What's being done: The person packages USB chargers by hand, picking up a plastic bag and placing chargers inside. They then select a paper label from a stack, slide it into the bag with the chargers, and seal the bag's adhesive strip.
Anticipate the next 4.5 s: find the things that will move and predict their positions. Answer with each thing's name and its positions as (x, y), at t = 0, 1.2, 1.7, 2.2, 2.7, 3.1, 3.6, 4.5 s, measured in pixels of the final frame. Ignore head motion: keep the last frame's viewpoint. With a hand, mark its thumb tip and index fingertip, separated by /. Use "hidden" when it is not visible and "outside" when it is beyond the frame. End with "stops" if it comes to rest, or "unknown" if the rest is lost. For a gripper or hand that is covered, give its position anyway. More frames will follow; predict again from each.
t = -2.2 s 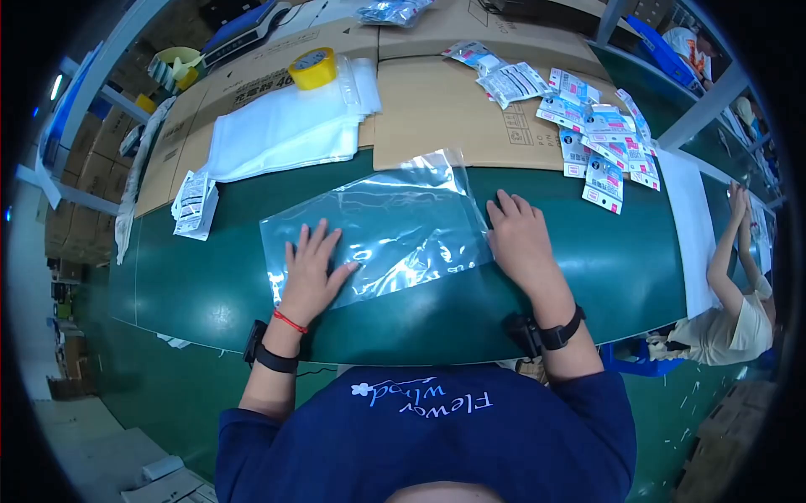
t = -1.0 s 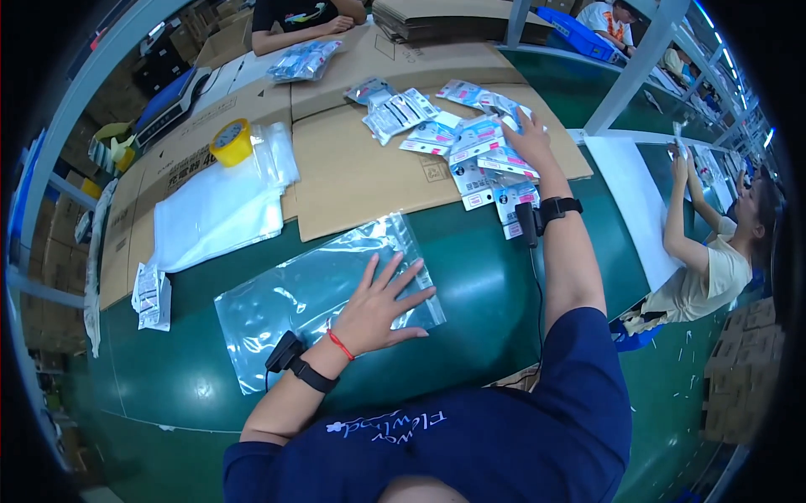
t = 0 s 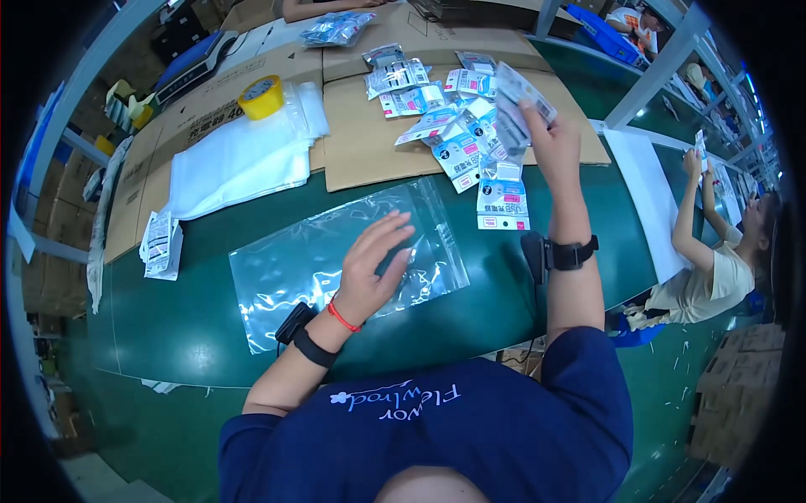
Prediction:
USB charger pack: (521, 107) (356, 238) (353, 247) (387, 273) (405, 229) (341, 263) (315, 261) (322, 255)
USB charger pack: (502, 201) (502, 201) (495, 216) (351, 230) (376, 227) (347, 330) (337, 320) (343, 321)
USB charger pack: (462, 157) (462, 157) (462, 157) (462, 157) (462, 157) (462, 157) (505, 199) (473, 216)
left hand: (408, 254)/(410, 226) (341, 245)/(349, 230) (340, 255)/(348, 242) (372, 250)/(386, 233) (354, 254)/(366, 237) (315, 257)/(331, 231) (294, 260)/(303, 232) (292, 255)/(302, 223)
right hand: (521, 113)/(522, 115) (526, 161)/(548, 120) (526, 240)/(533, 214) (406, 227)/(406, 210) (412, 249)/(402, 220) (423, 276)/(388, 272) (523, 197)/(516, 176) (492, 253)/(479, 219)

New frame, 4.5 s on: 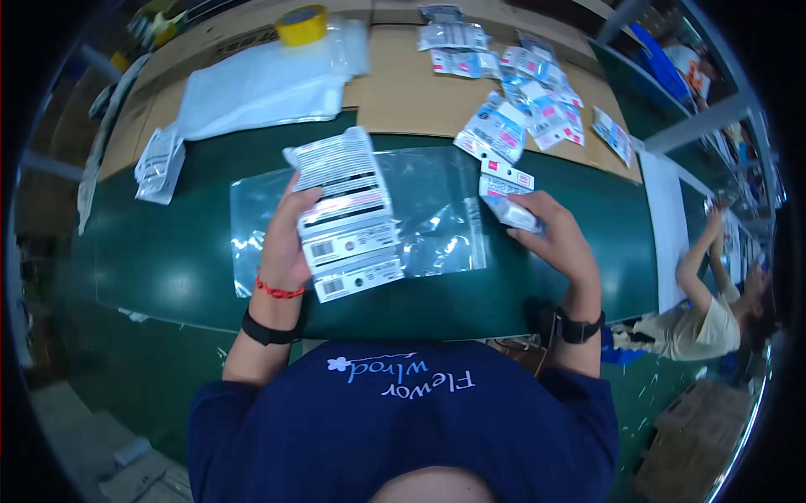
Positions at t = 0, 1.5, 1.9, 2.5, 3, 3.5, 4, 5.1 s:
clear plastic bag: (359, 220) (325, 223) (324, 221) (332, 218) (357, 216) (366, 209) (370, 213) (371, 218)
USB charger pack: (343, 199) (480, 175) (478, 175) hidden hidden hidden hidden hidden
USB charger pack: (509, 195) (491, 225) (493, 230) (464, 256) (455, 275) (430, 229) (385, 223) (296, 178)
left hand: (309, 192)/(326, 159) (370, 232)/(355, 198) (401, 221)/(393, 217) (412, 225)/(409, 216) (450, 252)/(449, 242) (451, 321)/(460, 312) (466, 331)/(458, 325) (388, 204)/(361, 158)
right hand: (518, 237)/(513, 199) (495, 207)/(491, 195) (500, 210)/(494, 193) (466, 241)/(460, 224) (437, 252)/(428, 231) (432, 211)/(422, 203) (414, 215)/(412, 201) (383, 211)/(382, 169)

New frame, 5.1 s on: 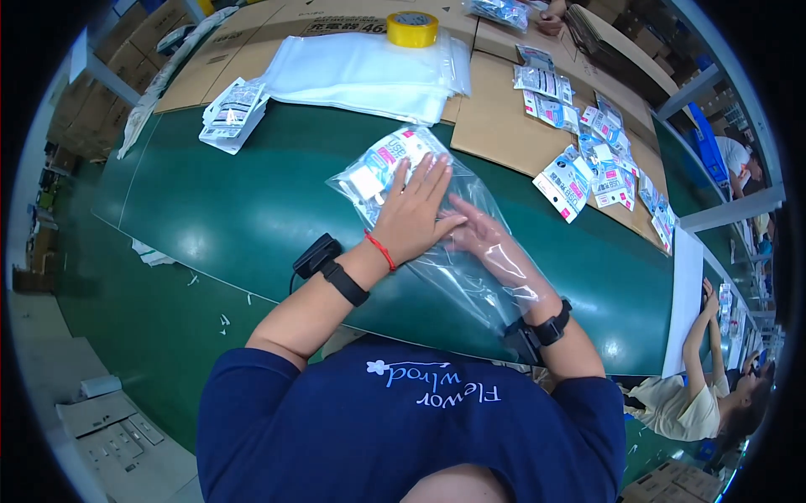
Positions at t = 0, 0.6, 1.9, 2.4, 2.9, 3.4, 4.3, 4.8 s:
clear plastic bag: (438, 229) (457, 237) (455, 239) (455, 239) (455, 239) (458, 237) (458, 231) (472, 245)
USB charger pack: (384, 170) (392, 181) (392, 181) (392, 181) (392, 181) (392, 181) (410, 195) (413, 192)
USB charger pack: (564, 184) (571, 181) (488, 204) (520, 237) (523, 248) (593, 285) (489, 261) (453, 212)
USB charger pack: hidden (610, 179) (570, 180) (545, 188) (546, 195) (598, 237) hidden hidden
left hand: (461, 220)/(448, 170) (481, 268)/(483, 217) (469, 206)/(472, 183) (502, 233)/(495, 203) (510, 228)/(510, 217) (527, 290)/(517, 286) (537, 326)/(544, 319) (535, 353)/(550, 344)
right hand: (455, 225)/(461, 187) (580, 225)/(581, 204) (593, 187)/(584, 168) (543, 220)/(545, 191) (550, 227)/(553, 204) (613, 262)/(608, 247) (500, 253)/(484, 228) (480, 201)/(472, 190)

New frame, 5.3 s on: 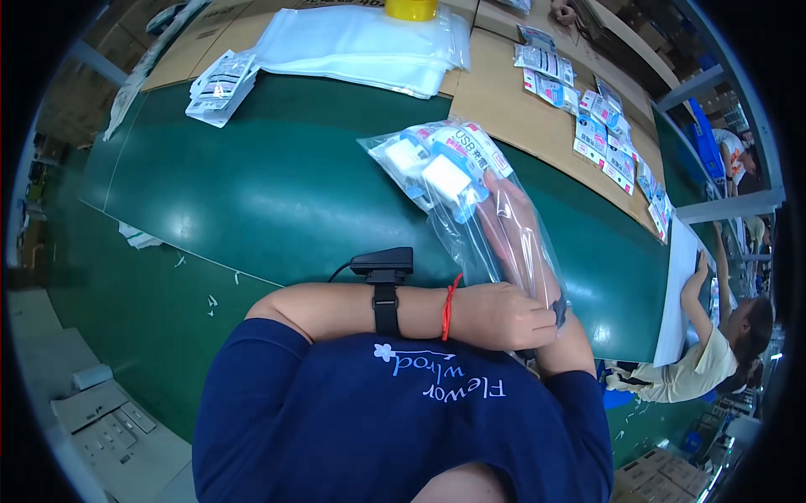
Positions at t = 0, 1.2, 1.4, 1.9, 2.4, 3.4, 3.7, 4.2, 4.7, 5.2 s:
USB charger pack: (463, 170) (391, 145) (402, 144) stops
USB charger pack: hidden (657, 187) (657, 187) (657, 187) (625, 181) (491, 188) (480, 198) (514, 129) (510, 157) (505, 187)
USB charger pack: hidden (610, 117) (610, 117) (565, 118) (558, 115) (563, 114) (555, 111) (484, 179) (491, 180) (444, 271)
USB charger pack: hidden (592, 142) (592, 142) (549, 144) (553, 127) stops
USB charger pack: hidden (625, 166) (625, 166) (606, 181) (592, 171) stops
left hand: (531, 335)/(546, 328) (476, 226)/(494, 178) (487, 286)/(516, 250) (492, 299)/(522, 266) (494, 299)/(521, 269) (459, 181)/(472, 175) (449, 190)/(462, 184) (474, 157)/(498, 160) (497, 214)/(502, 185) (456, 160)/(482, 156)
right hand: (490, 169)/(474, 164) (601, 207)/(591, 195) (618, 138)/(643, 126) (599, 146)/(625, 134) (607, 199)/(619, 178) (598, 141)/(588, 115) (575, 138)/(569, 113) (509, 195)/(523, 142) (554, 198)/(564, 159) (517, 222)/(501, 197)

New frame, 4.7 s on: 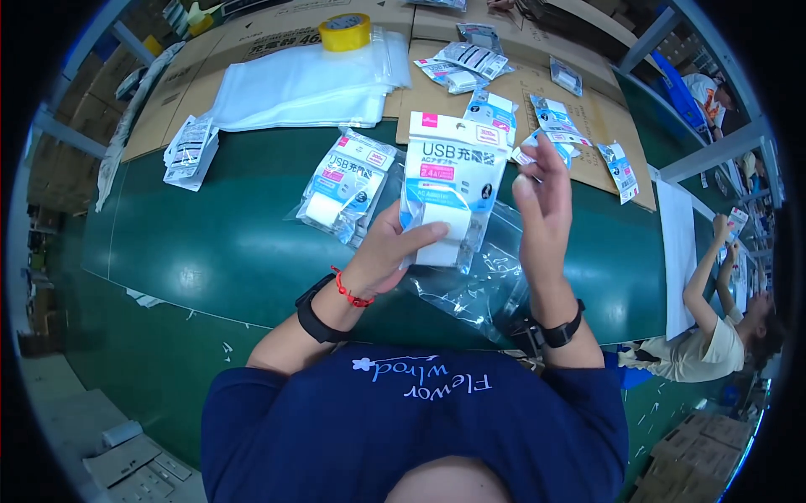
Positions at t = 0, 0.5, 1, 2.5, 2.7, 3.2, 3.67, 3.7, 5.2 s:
USB charger pack: (431, 175) (430, 207) (381, 217) (345, 193) (347, 148) (395, 145) (573, 142) (582, 149) hidden
USB charger pack: (450, 191) (419, 290) (397, 299) (402, 259) (390, 273) (409, 281) hidden hidden hidden
USB charger pack: (492, 116) (492, 116) (492, 116) (418, 154) (388, 213) (419, 224) (557, 212) (567, 215) (531, 310)
left hand: (441, 230)/(448, 198) (387, 190)/(422, 175) (349, 206)/(370, 176) (308, 168)/(338, 134) (338, 166)/(359, 131) (392, 180)/(388, 128) (482, 250)/(466, 243) (486, 262)/(472, 257) (497, 296)/(493, 291)
right hand: (495, 200)/(499, 157) (463, 234)/(436, 215) (479, 161)/(476, 128) (460, 215)/(437, 166) (433, 268)/(390, 241) (454, 209)/(441, 171) (576, 205)/(568, 184) (583, 210)/(576, 189) (526, 289)/(515, 279)

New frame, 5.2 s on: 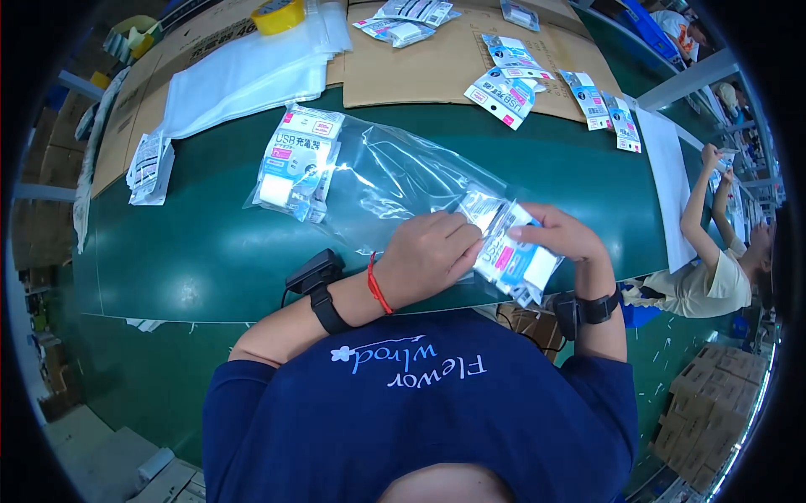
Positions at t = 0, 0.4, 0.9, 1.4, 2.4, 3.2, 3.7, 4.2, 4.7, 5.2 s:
clear plastic bag: (390, 189) (387, 189) (393, 187) (399, 186) (370, 194) (376, 197) (383, 195) stops
USB charger pack: (519, 255) (528, 256) (508, 240) (494, 234) (415, 212) (354, 170) (352, 177) (352, 177) (352, 177) hidden
USB charger pack: (502, 97) (502, 97) (502, 97) (502, 97) (502, 97) (502, 97) (502, 97) (439, 78) (331, 136) (356, 152)
USB charger pack: (514, 55) (514, 55) (514, 55) (514, 55) (514, 55) (514, 55) (514, 55) (514, 55) (519, 60) (487, 60)
left hand: (478, 245)/(472, 241) (473, 243)/(471, 238) (475, 245)/(473, 239) (476, 260)/(475, 247) (488, 282)/(492, 298) (449, 228)/(444, 193) (419, 239)/(410, 182) (442, 198)/(415, 134) (327, 164)/(332, 142) (338, 171)/(329, 140)
right hand: (510, 234)/(497, 225) (526, 238)/(512, 227) (500, 231)/(484, 213) (492, 218)/(475, 195) (455, 191)/(447, 188) (453, 221)/(441, 219) (521, 167)/(517, 155) (459, 134)/(449, 82) (483, 43)/(515, 34) (493, 53)/(492, 43)

